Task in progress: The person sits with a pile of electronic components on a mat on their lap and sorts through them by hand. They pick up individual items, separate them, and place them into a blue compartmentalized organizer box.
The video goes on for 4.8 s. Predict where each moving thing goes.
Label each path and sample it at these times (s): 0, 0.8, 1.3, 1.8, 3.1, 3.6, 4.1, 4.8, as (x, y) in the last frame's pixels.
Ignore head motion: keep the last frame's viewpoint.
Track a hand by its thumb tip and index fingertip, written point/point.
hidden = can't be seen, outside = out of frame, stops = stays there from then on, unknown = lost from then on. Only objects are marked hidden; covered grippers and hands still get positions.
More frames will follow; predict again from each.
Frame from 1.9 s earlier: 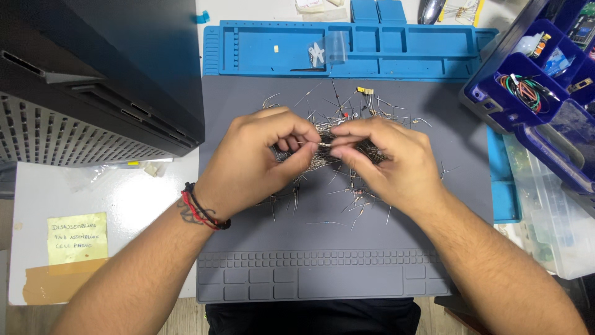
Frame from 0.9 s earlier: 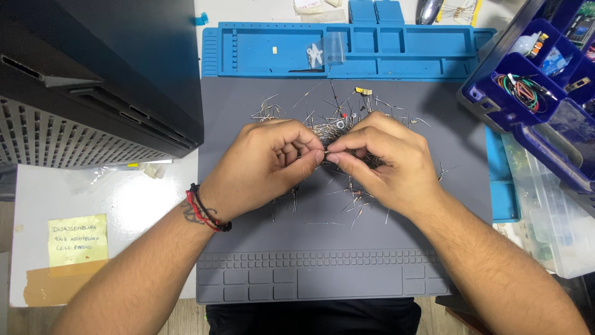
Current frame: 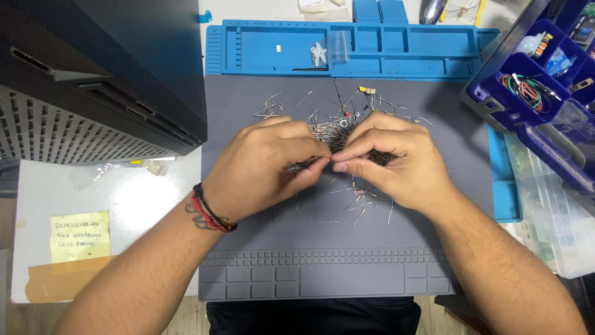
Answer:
small axial component with wire leads: (332, 159) (334, 153) (342, 150) (337, 153) (333, 154) (336, 152) (339, 147) (335, 153)
left hand: (326, 164)/(326, 166) (321, 163)/(319, 165) (336, 169)/(333, 151) (335, 165)/(336, 160) (327, 165)/(325, 164) (329, 162)/(330, 161) (332, 161)/(327, 156) (327, 162)/(324, 162)
right hand: (335, 170)/(337, 163) (341, 157)/(348, 158) (350, 154)/(357, 156) (339, 159)/(343, 151) (338, 159)/(337, 156) (346, 152)/(346, 155) (350, 146)/(351, 147) (342, 155)/(344, 157)

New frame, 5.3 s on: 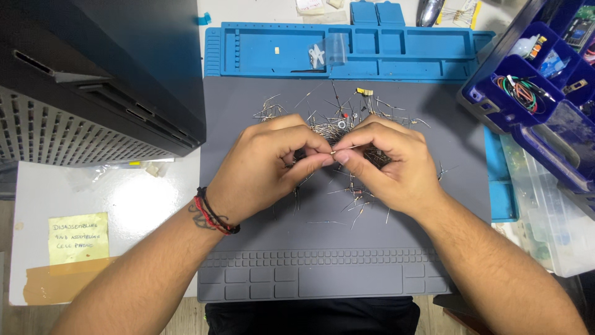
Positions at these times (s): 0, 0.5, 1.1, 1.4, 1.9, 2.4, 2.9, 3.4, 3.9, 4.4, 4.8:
small axial component with wire leads: (333, 153) (331, 157) (333, 154) (334, 155) (334, 157) (337, 167) hidden hidden hidden hidden hidden
left hand: (331, 164)/(328, 161) (331, 166)/(319, 165) (326, 162)/(321, 167) (329, 165)/(320, 167) (327, 165)/(317, 167) (336, 174)/(332, 174) (334, 166)/(325, 165) (335, 166)/(330, 164) (312, 137)/(315, 133) (264, 137)/(285, 120) (288, 170)/(280, 162)
right hand: (339, 157)/(339, 155) (337, 158)/(340, 159) (341, 155)/(344, 155) (344, 155)/(345, 155) (346, 158)/(348, 157) (341, 171)/(342, 165) (478, 126)/(487, 131) outside outside (318, 169)/(312, 155) (312, 169)/(314, 165)

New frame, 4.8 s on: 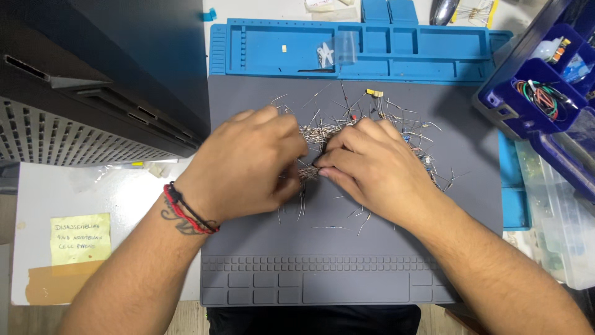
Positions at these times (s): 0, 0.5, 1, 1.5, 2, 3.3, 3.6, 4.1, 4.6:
small axial component with wire leads: hidden (320, 157) (327, 149) (329, 145) (334, 151) (341, 143) (343, 149) stops
left hand: (296, 174)/(288, 166) (316, 164)/(301, 166) (328, 165)/(323, 151) (325, 152)/(324, 152) (325, 155)/(330, 155) (335, 152)/(335, 151) (338, 159)/(341, 154) (333, 155)/(336, 155) (335, 155)/(332, 154)
right hand: (321, 173)/(323, 168) (328, 163)/(326, 161) (335, 155)/(334, 153) (331, 162)/(334, 147) (341, 154)/(341, 152) (349, 148)/(354, 146) (347, 152)/(352, 149) (346, 155)/(349, 152) (348, 156)/(346, 156)

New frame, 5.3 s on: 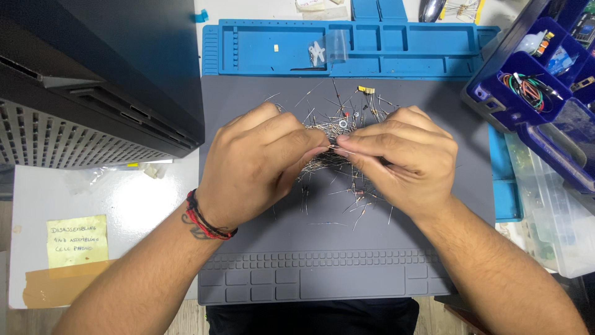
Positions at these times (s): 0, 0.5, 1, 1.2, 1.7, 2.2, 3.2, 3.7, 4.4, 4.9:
left hand: (322, 147)/(322, 148) (324, 148)/(320, 148) (327, 153)/(330, 146) (323, 149)/(330, 145) (334, 162)/(332, 151) (329, 159)/(333, 156) (323, 149)/(326, 150) (325, 151)/(325, 151) (327, 157)/(330, 156) (328, 158)/(331, 158)
right hand: (341, 150)/(341, 148) (333, 158)/(344, 141) (353, 142)/(351, 142) (351, 142)/(349, 141) (350, 143)/(347, 142) (347, 145)/(343, 148) (347, 144)/(344, 144) (341, 144)/(341, 143) (339, 150)/(341, 139) (337, 155)/(340, 151)

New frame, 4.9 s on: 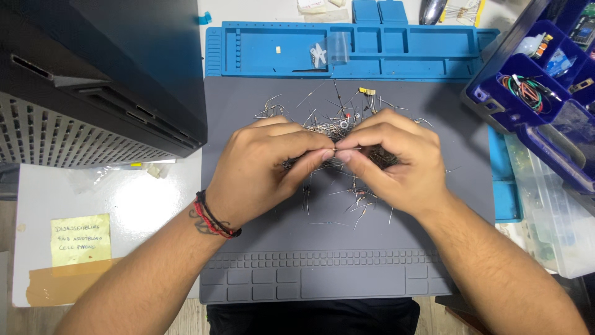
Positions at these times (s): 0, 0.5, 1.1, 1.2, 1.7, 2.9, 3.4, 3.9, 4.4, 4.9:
small axial component with wire leads: hidden hidden hidden hidden hidden (312, 164) (327, 144) (323, 133) (320, 136) (326, 150)
left hand: (329, 157)/(332, 157) (335, 166)/(336, 161) (326, 152)/(328, 157) (324, 152)/(328, 158) (318, 146)/(320, 153) (265, 141)/(286, 133) (296, 168)/(328, 144) (310, 141)/(313, 128) (314, 145)/(321, 128) (318, 159)/(328, 149)
right hand: (339, 154)/(342, 150) (349, 156)/(347, 156) outside outside outside (316, 171)/(317, 164) (334, 148)/(336, 146) (339, 143)/(335, 132) (331, 157)/(331, 138) (333, 155)/(334, 152)

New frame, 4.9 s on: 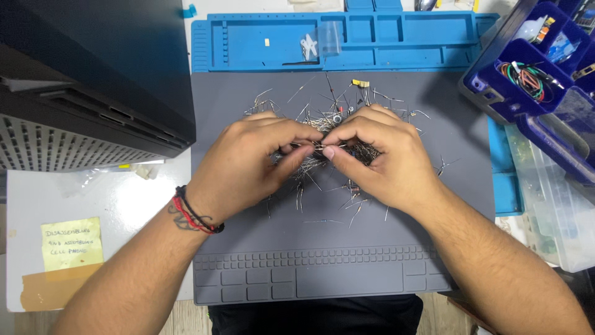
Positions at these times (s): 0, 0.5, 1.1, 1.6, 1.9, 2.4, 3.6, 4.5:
small axial component with wire leads: (318, 146) (333, 141) (328, 145) (326, 145) (323, 145) (328, 148) (328, 152) (332, 148)
left hand: (310, 156)/(319, 146) (325, 166)/(327, 144) (304, 143)/(317, 149) (315, 152)/(317, 152) (314, 150)/(315, 150) (319, 158)/(321, 153) (323, 162)/(320, 157) (325, 163)/(316, 152)
right hand: (326, 151)/(327, 148) (337, 145)/(340, 146) (334, 148)/(335, 149) (334, 147)/(337, 145) (329, 152)/(331, 142) (339, 151)/(341, 145) (335, 155)/(332, 151) (335, 152)/(345, 148)

